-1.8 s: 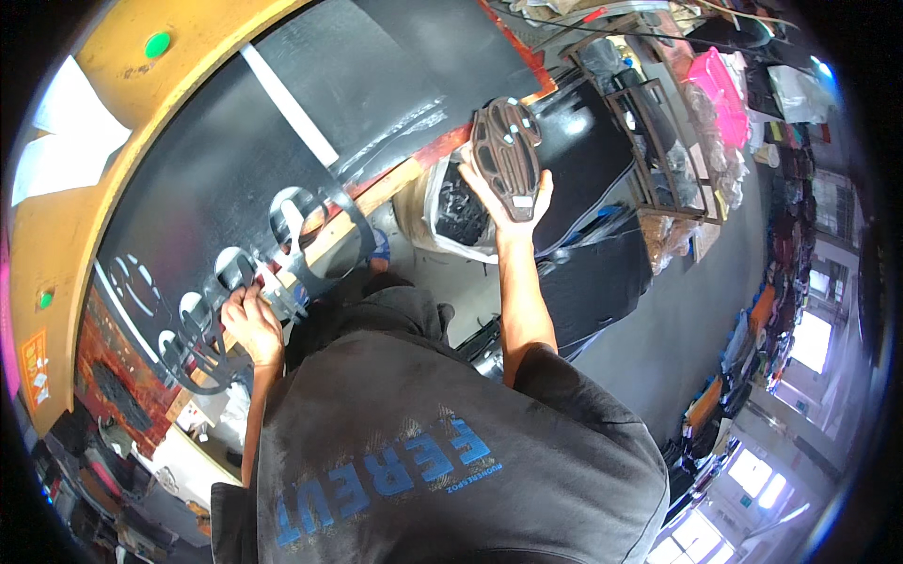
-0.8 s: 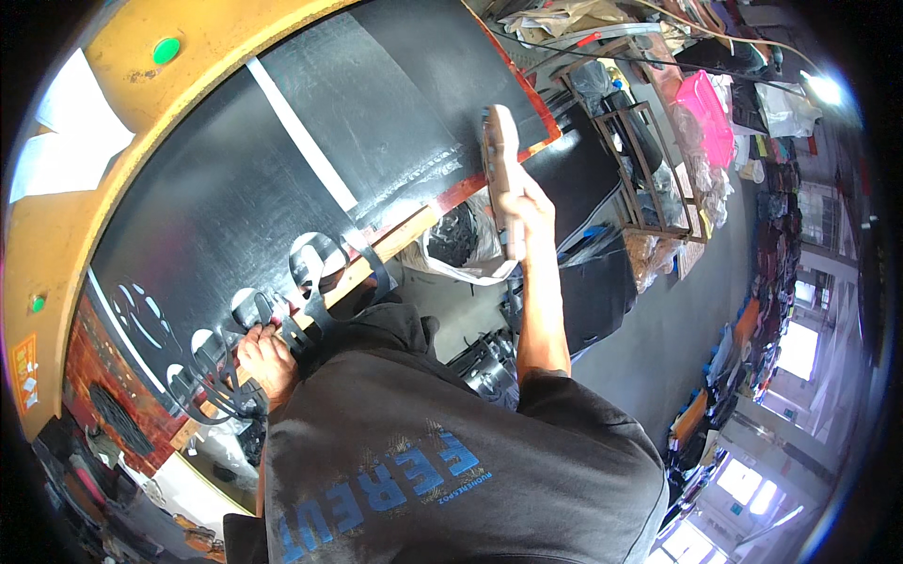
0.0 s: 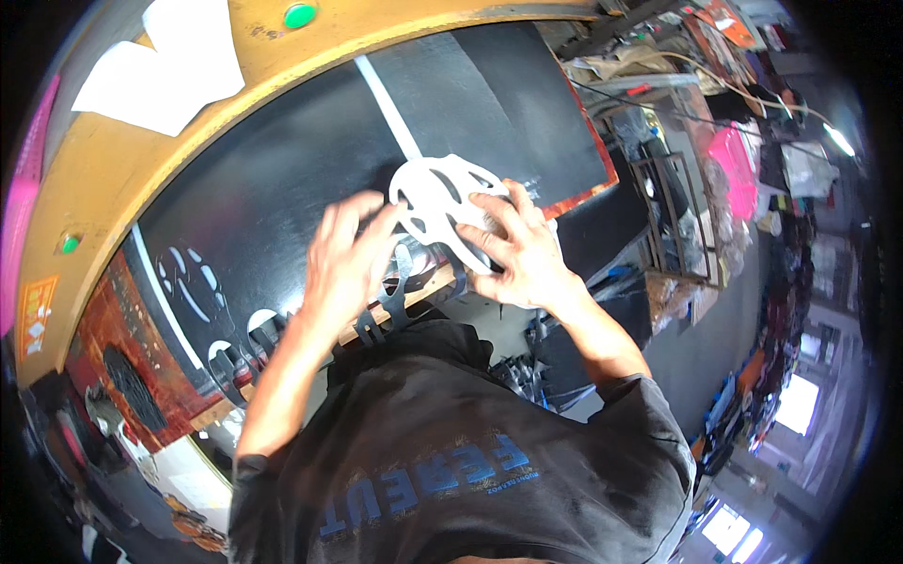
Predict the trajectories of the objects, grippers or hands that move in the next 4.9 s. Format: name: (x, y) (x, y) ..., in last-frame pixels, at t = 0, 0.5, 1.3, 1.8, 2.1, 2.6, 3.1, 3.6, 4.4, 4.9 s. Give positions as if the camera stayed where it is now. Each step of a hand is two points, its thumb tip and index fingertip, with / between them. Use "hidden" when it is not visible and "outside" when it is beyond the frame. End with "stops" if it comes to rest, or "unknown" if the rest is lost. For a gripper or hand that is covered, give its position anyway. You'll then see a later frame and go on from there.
white sole-shaped cutting die: (451, 206) (513, 264) (620, 305) (618, 257) (587, 245) (609, 241) (583, 269) (589, 289) (477, 136) (477, 136)
white woven sack of black scraps: (518, 264) (518, 264) (518, 264) (518, 264) (518, 264) (518, 264) (518, 264) (518, 264) (518, 264) (498, 240)
left hand: (384, 243)/(392, 214) (466, 242)/(479, 234) (637, 258)/(634, 250) (471, 250)/(466, 222) (473, 252)/(470, 223) (478, 250)/(470, 223) (484, 247)/(482, 221) (487, 253)/(490, 234) (479, 279)/(491, 272) (444, 226)/(433, 228)
right hand: (484, 271)/(465, 228) (520, 335)/(517, 290) (612, 353)/(619, 323) (647, 276)/(614, 246) (618, 248)/(582, 224) (644, 253)/(605, 222) (591, 316)/(593, 283) (590, 333)/(593, 293) (543, 243)/(535, 241) (535, 206)/(533, 211)

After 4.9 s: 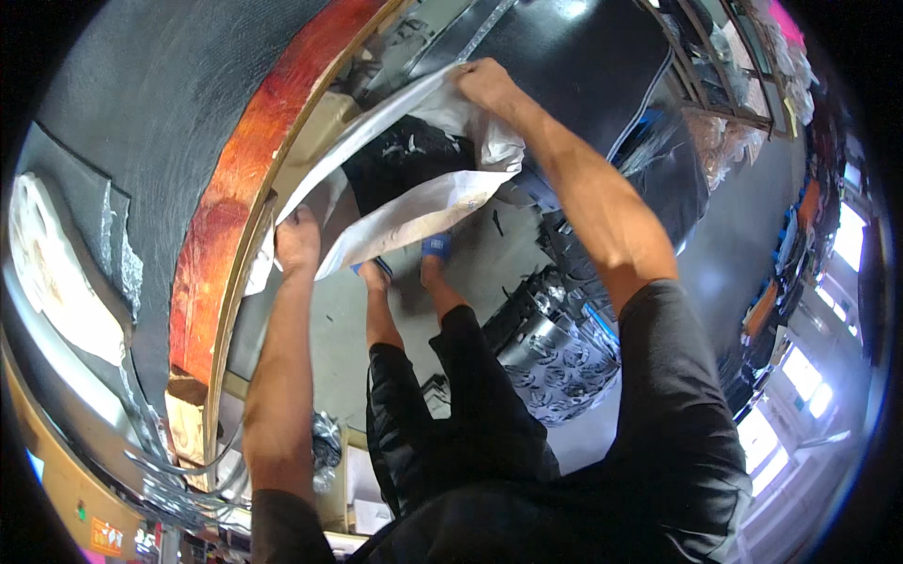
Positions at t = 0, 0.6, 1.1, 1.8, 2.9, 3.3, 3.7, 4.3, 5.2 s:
white woven sack of black scraps: (402, 169) (416, 188) (401, 225) stops
black leather sheet with cutouts: (155, 472) (155, 472) (155, 472) (111, 454) (127, 544) (127, 546) (132, 551) (128, 557) (128, 557)
black cut-out leather piece: (125, 476) (125, 476) (125, 476) (125, 476) (132, 465) (69, 461) (106, 501) (134, 497) (146, 504)
left hand: (303, 203)/(299, 208) (354, 154)/(344, 150) (340, 446)/(348, 434) (182, 491)/(188, 483) (166, 493)/(179, 489) (153, 475)/(173, 478) (149, 466)/(167, 465) (159, 437)/(167, 430) (116, 456)/(115, 442)
right hand: (448, 76)/(453, 86) (379, 122)/(373, 110) (444, 338)/(438, 325) (122, 330)/(99, 253) (162, 471)/(160, 457) unknown

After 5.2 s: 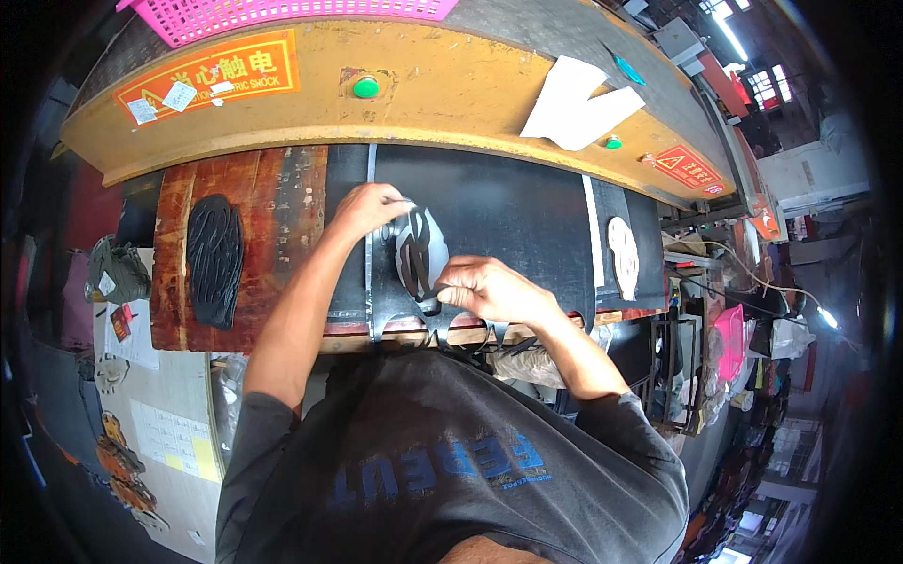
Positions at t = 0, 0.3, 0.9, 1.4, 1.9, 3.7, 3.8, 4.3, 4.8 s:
black leather sheet with cutouts: (494, 233) (494, 233) (494, 233) (494, 233) (494, 233) (494, 233) (494, 233) (483, 215) (549, 236)
black cut-out leather piece: (415, 254) (410, 259) (437, 286) (461, 292) (457, 291) (261, 258) (218, 247) stops
left hand: (404, 208)/(395, 203) (406, 200)/(389, 213) (401, 212)/(387, 210) (375, 226)/(357, 235) (377, 221)/(360, 227) (234, 297)/(249, 298) (200, 285)/(210, 286) (224, 302)/(185, 283) (409, 283)/(403, 264)
right hand: (443, 300)/(441, 291) (443, 309)/(443, 301) (494, 333)/(496, 331) (391, 237)/(390, 230) (426, 244)/(426, 237) (274, 182)/(262, 176) (215, 176)/(211, 169) (421, 284)/(415, 276) (605, 259)/(623, 235)

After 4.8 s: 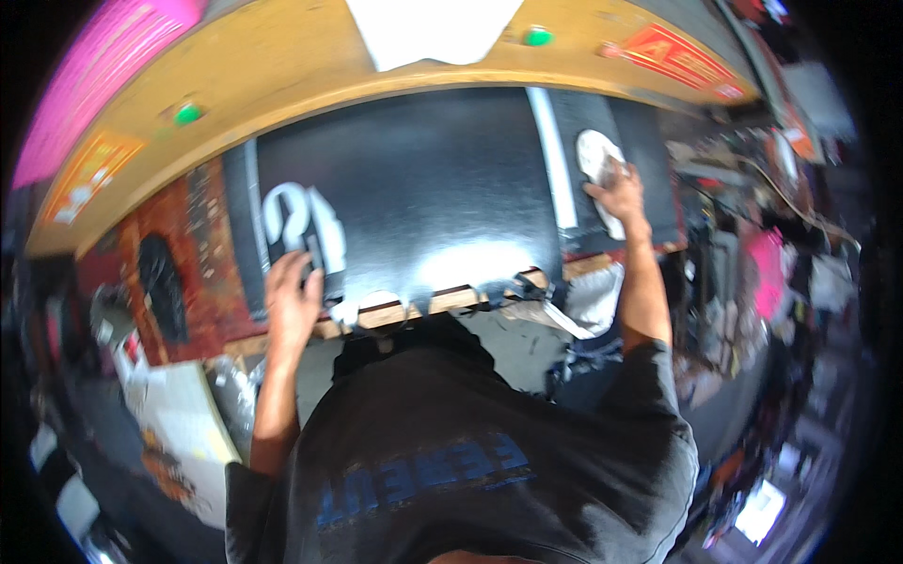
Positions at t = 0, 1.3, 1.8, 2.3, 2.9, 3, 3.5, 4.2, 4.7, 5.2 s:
white sole-shaped cutting die: (604, 179) (603, 180) (489, 182) (389, 176) (379, 112) stops
black leather sheet with cutouts: (416, 204) (410, 198) (397, 201) (407, 205) (410, 139) (411, 131) (399, 135) (401, 124) (391, 129) (394, 139)
large red-brown sliding cutting board: (395, 219) (395, 219) (395, 219) (395, 219) (397, 166) (396, 160) (387, 172) (389, 155) (379, 166) (379, 168)
left hand: (314, 274)/(304, 255) (343, 268)/(337, 257) (348, 262)/(343, 259) (345, 261)/(344, 257) (342, 205)/(342, 188) (346, 192)/(340, 180) (353, 188)/(341, 180) (346, 149)/(333, 148) (347, 153)/(334, 152) (356, 184)/(342, 180)
right hand: (589, 188)/(611, 155) (588, 180)/(603, 143) (466, 190)/(485, 131) (360, 178)/(385, 130) (524, 104)/(541, 95) (552, 80)/(582, 77) (526, 97)/(553, 82) (529, 65)/(568, 44) (494, 126)/(499, 130) (504, 149)/(513, 159)

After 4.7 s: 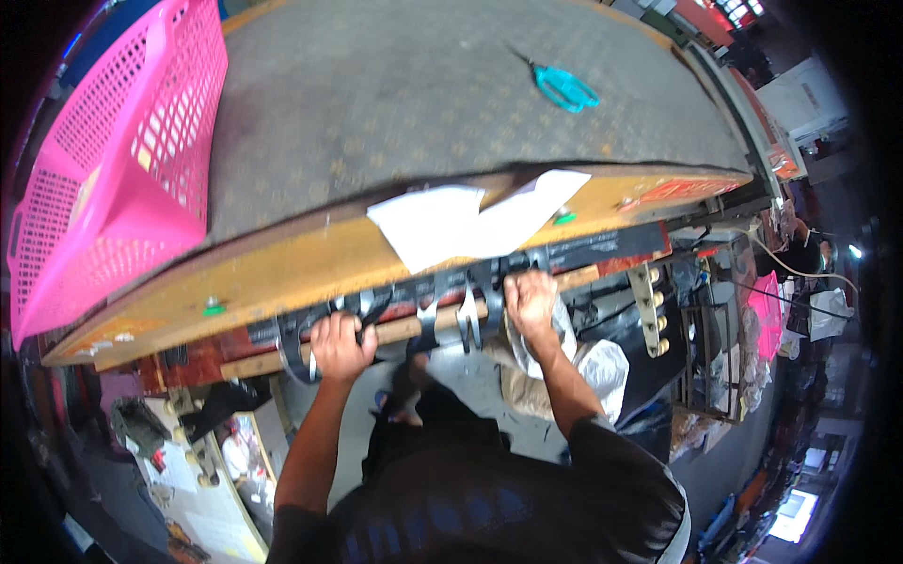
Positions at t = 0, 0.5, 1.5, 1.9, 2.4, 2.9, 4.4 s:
white sole-shaped cutting die: (397, 281) (397, 281) (478, 331) (531, 348) (472, 317) hidden (511, 306)
black leather sheet with cutouts: (409, 296) (413, 307) (434, 346) (434, 346) (434, 346) (410, 280) (447, 340)
large red-brown sliding cutting board: (395, 310) (396, 317) (415, 359) (415, 359) (415, 359) (396, 289) (437, 349)
left hand: (370, 327)/(357, 327) (383, 361)/(370, 359) (452, 426)/(438, 420) (433, 413)/(430, 409) (427, 398)/(428, 395) (426, 310)/(414, 312) (498, 393)/(485, 399)
right hand: (509, 282)/(513, 284) (520, 309)/(527, 314) (473, 354)/(462, 318) (521, 384)/(534, 338) (489, 347)/(506, 309) (551, 229)/(577, 197) (516, 337)/(509, 293)

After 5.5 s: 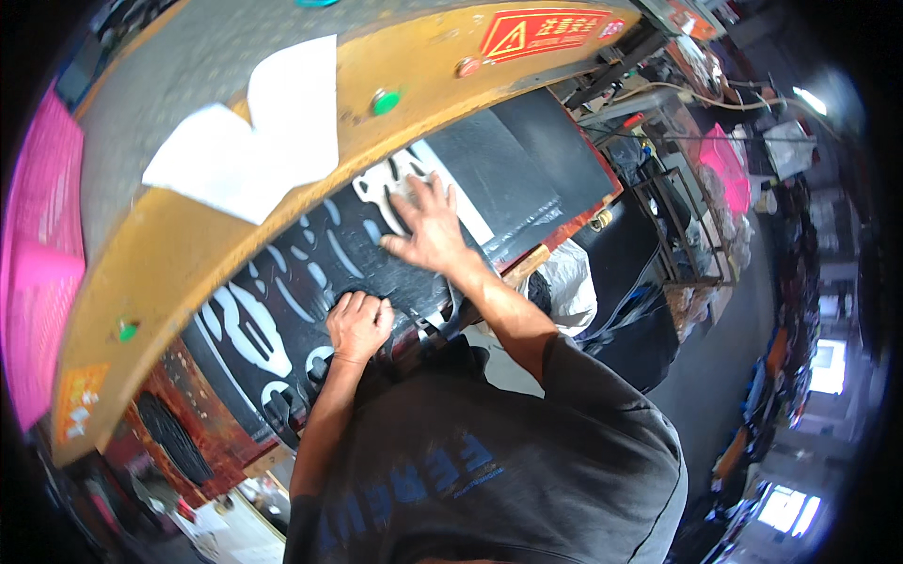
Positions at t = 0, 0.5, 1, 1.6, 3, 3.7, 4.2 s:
white sole-shaped cutting die: (399, 190) hidden hidden (390, 207) (589, 267) (641, 253) (642, 258)
black leather sheet with cutouts: (339, 268) (303, 302) (325, 270) (328, 284) (348, 282) stops
large red-brown sliding cutting board: (339, 282) (302, 309) (319, 279) (329, 297) (382, 285) stops
left hand: (386, 300)/(374, 311) (351, 307)/(344, 305) (342, 279)/(334, 280) (397, 317)/(392, 317) (403, 303)/(397, 313) (393, 301)/(386, 312) (394, 302)/(387, 312)
right hand: (389, 242)/(397, 199) (374, 221)/(393, 162) (402, 218)/(402, 203) (426, 226)/(432, 198) (618, 271)/(586, 257) (670, 270)/(631, 236) (668, 280)/(633, 241)

